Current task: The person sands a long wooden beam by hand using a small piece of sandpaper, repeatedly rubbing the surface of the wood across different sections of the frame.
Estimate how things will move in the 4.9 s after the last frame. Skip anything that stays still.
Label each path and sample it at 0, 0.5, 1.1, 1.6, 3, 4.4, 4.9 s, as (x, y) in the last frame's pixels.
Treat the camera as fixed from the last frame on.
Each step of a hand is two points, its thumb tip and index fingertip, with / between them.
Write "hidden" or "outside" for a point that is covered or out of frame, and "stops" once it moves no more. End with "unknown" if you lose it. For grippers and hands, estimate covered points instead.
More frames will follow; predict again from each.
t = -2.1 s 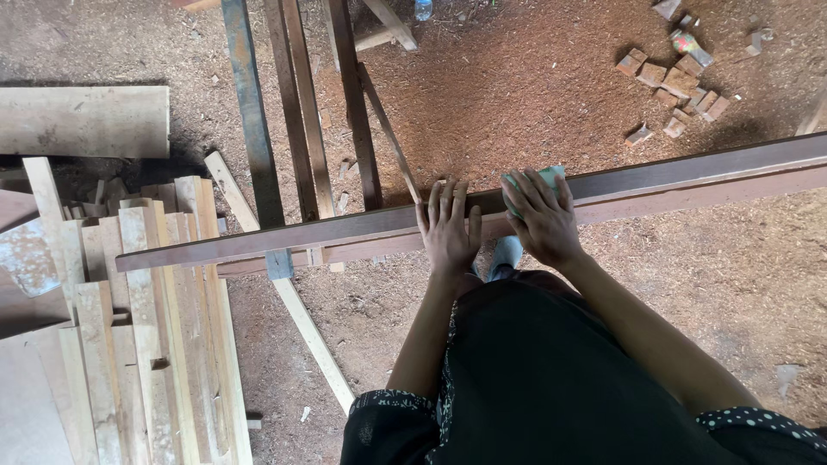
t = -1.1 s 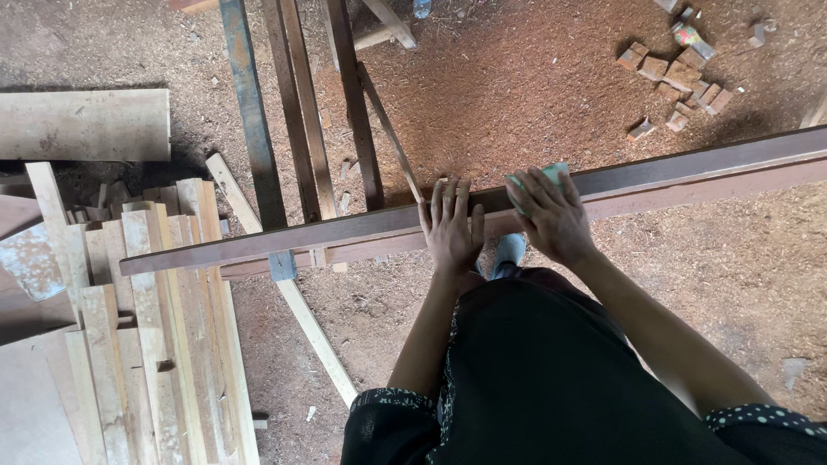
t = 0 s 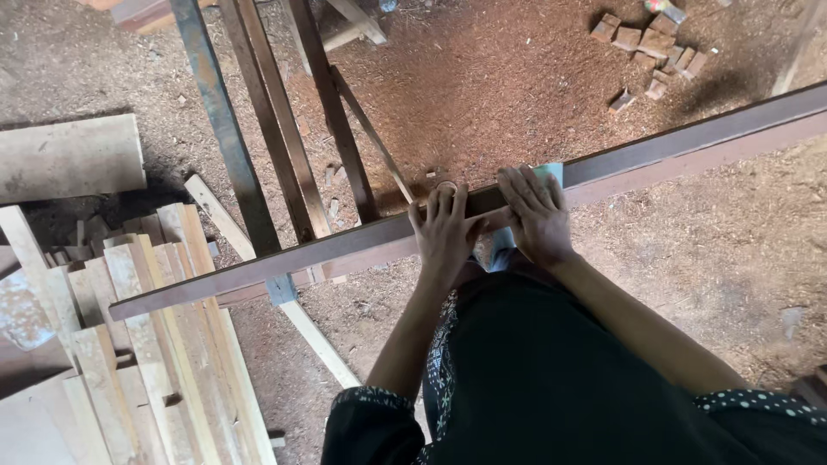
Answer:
small green-backed sandpaper piece: (535, 182) (558, 181) (534, 190) (553, 184) (615, 156) (612, 164) (559, 194)
left hand: (488, 221)/(462, 185) (486, 221)/(464, 191) (485, 221)/(466, 189) (491, 222)/(467, 190) (515, 189)/(501, 169) (511, 187)/(504, 182) (510, 189)/(502, 182)
right hand: (508, 211)/(503, 182) (523, 196)/(521, 166) (504, 219)/(504, 188) (523, 200)/(516, 174) (580, 174)/(582, 144) (581, 175)/(573, 155) (532, 221)/(529, 189)

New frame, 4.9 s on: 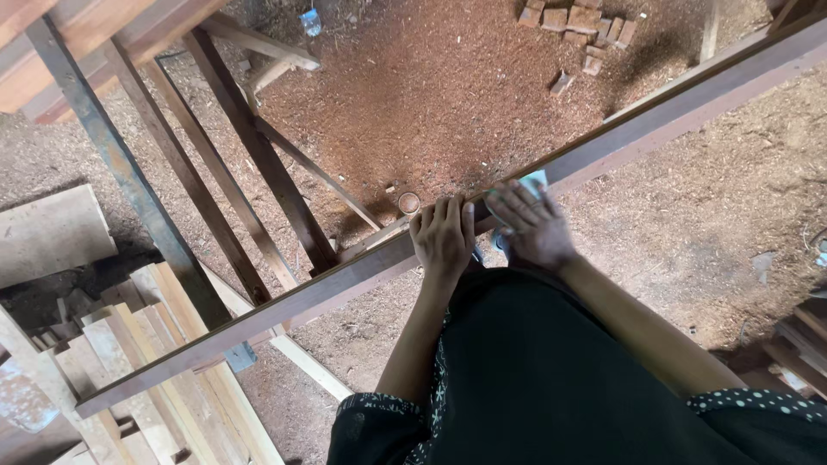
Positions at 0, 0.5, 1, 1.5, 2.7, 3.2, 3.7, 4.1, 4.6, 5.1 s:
small green-backed sandpaper piece: (518, 195) (539, 182) (626, 136) (558, 162) (543, 171) (540, 162) (588, 139) (546, 168) (568, 151) (581, 137)
left hand: (467, 204)/(460, 196) (471, 203)/(466, 200) (466, 197)/(457, 204) (478, 188)/(470, 185) (487, 182)/(482, 188) (484, 179)/(482, 185) (487, 181)/(481, 185) (485, 180)/(482, 185) (482, 186)/(478, 194) (489, 181)/(485, 178)
right hand: (499, 226)/(488, 196) (517, 210)/(505, 181) (594, 147)/(590, 142) (534, 196)/(526, 162) (533, 214)/(517, 186) (528, 200)/(512, 169) (565, 168)/(560, 140) (543, 208)/(530, 175) (551, 188)/(539, 161) (559, 169)/(553, 138)

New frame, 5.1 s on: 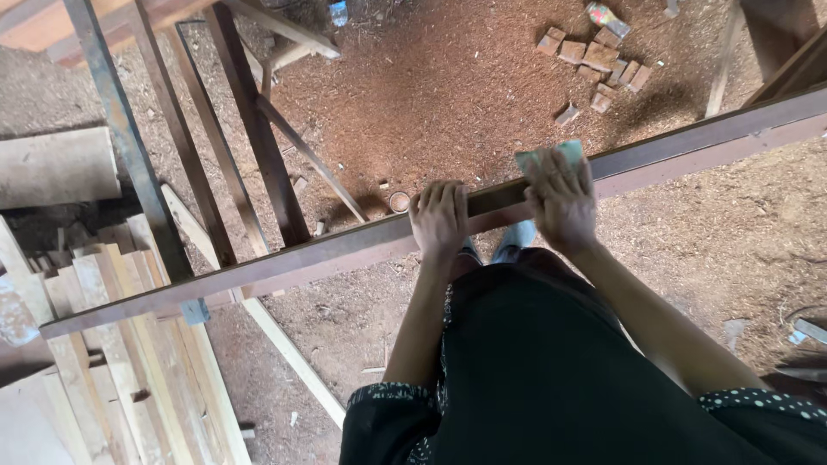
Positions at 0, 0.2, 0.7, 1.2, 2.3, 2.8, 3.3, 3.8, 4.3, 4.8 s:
small green-backed sandpaper piece: (550, 161) (527, 170) (526, 197) (546, 174) (532, 171) (574, 167) (573, 171) (526, 185) (528, 186) (589, 152)
left hand: (459, 188)/(459, 186) (461, 186)/(458, 193) (463, 186)/(460, 197) (465, 182)/(460, 189) (465, 183)/(461, 196) (467, 183)/(463, 196) (464, 185)/(461, 195) (468, 183)/(463, 191) (471, 184)/(466, 193) (498, 199)/(493, 177)
right hand: (526, 188)/(525, 158) (520, 195)/(510, 179) (519, 233)/(504, 205) (537, 191)/(527, 185) (523, 208)/(522, 173) (554, 195)/(558, 162) (556, 199)/(555, 166) (530, 204)/(513, 186) (525, 217)/(510, 193) (569, 173)/(573, 148)

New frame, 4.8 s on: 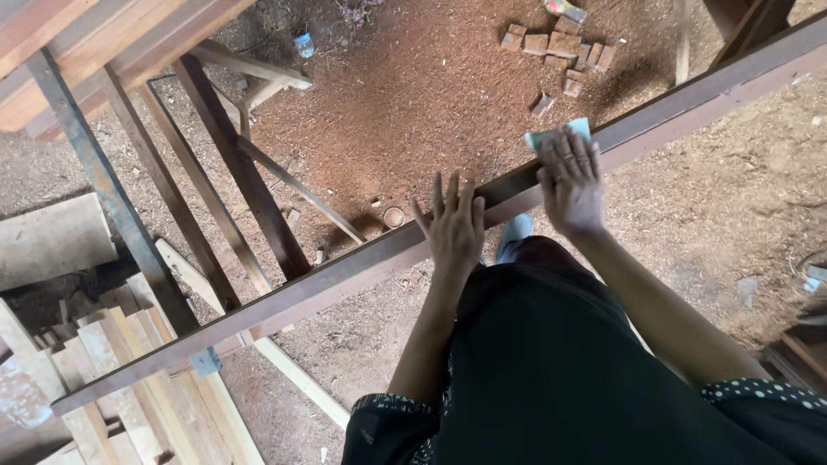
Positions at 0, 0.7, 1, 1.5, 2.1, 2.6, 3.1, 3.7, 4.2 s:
small green-backed sandpaper piece: (558, 139) (550, 159) (561, 160) (558, 168) (571, 156) (593, 126) (589, 131) (567, 164) (581, 163)
left hand: (480, 200)/(472, 179) (489, 186)/(474, 177) (497, 190)/(478, 184) (514, 175)/(507, 171) (513, 169)/(505, 175) stops
right hand: (543, 162)/(542, 138) (549, 194)/(537, 167) (560, 190)/(545, 162) (560, 202)/(547, 171) (568, 191)/(557, 160) (580, 161)/(583, 126) (578, 154)/(566, 141) (567, 191)/(548, 172) (570, 204)/(563, 167)

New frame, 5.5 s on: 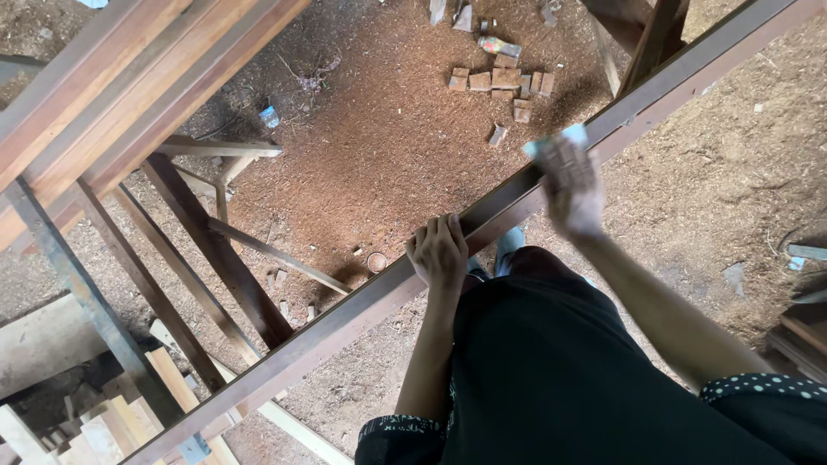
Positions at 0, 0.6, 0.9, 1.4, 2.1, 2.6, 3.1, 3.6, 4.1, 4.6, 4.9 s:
small green-backed sandpaper piece: (556, 147) (537, 157) (510, 175) (523, 159) (484, 200) (525, 155) (488, 205) (515, 166) (484, 191) (524, 150) (520, 151)
left hand: (452, 216)/(450, 221) (444, 219)/(444, 224) (430, 221)/(429, 225) (428, 219)/(427, 222) (451, 217)/(432, 220) (437, 216)/(433, 220) (436, 215)/(434, 218) (435, 215)/(433, 220) stops
right hand: (543, 175)/(538, 147) (530, 180)/(519, 161) (519, 189)/(501, 181) (514, 189)/(507, 163) (488, 221)/(475, 201) (517, 178)/(515, 151) (484, 236)/(474, 205) (508, 183)/(494, 170) (499, 211)/(479, 198) (504, 149)/(515, 161) (503, 160)/(520, 172)

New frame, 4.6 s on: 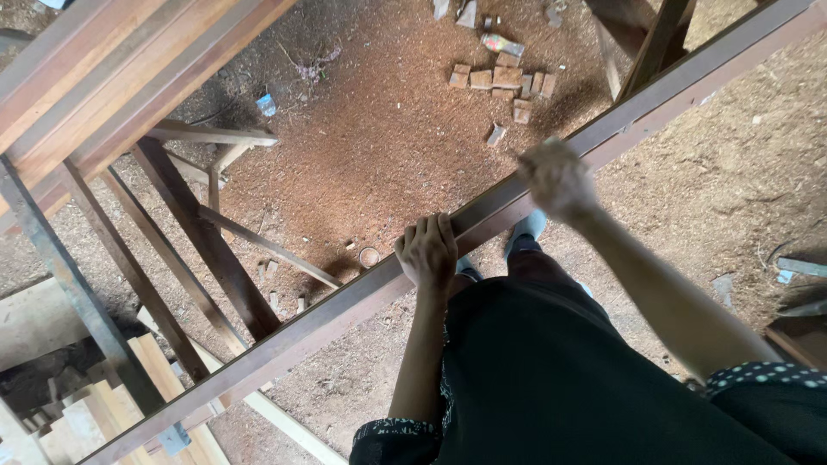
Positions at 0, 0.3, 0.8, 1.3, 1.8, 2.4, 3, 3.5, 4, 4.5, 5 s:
small green-backed sandpaper piece: (538, 152) (533, 153) (519, 172) (521, 167) (514, 195) (501, 208) (517, 186) (499, 200) (454, 229) (483, 190) (449, 238)
left hand: (442, 216)/(441, 223) (441, 216)/(439, 223) (441, 216)/(440, 226) (443, 211)/(443, 211) (447, 207)/(443, 220) (446, 211)/(447, 213) (428, 222)/(420, 234) (422, 233)/(414, 232) (431, 259)/(410, 234) (442, 282)/(413, 250) (447, 279)/(411, 249)
right hand: (517, 151)/(527, 163) (515, 161)/(531, 175) (505, 172)/(507, 173) (517, 197)/(506, 177) (507, 208)/(499, 180) (507, 222)/(489, 197) (520, 209)/(511, 186) (498, 235)/(486, 204) (464, 250)/(445, 224) (474, 224)/(465, 198) (460, 260)/(449, 231)

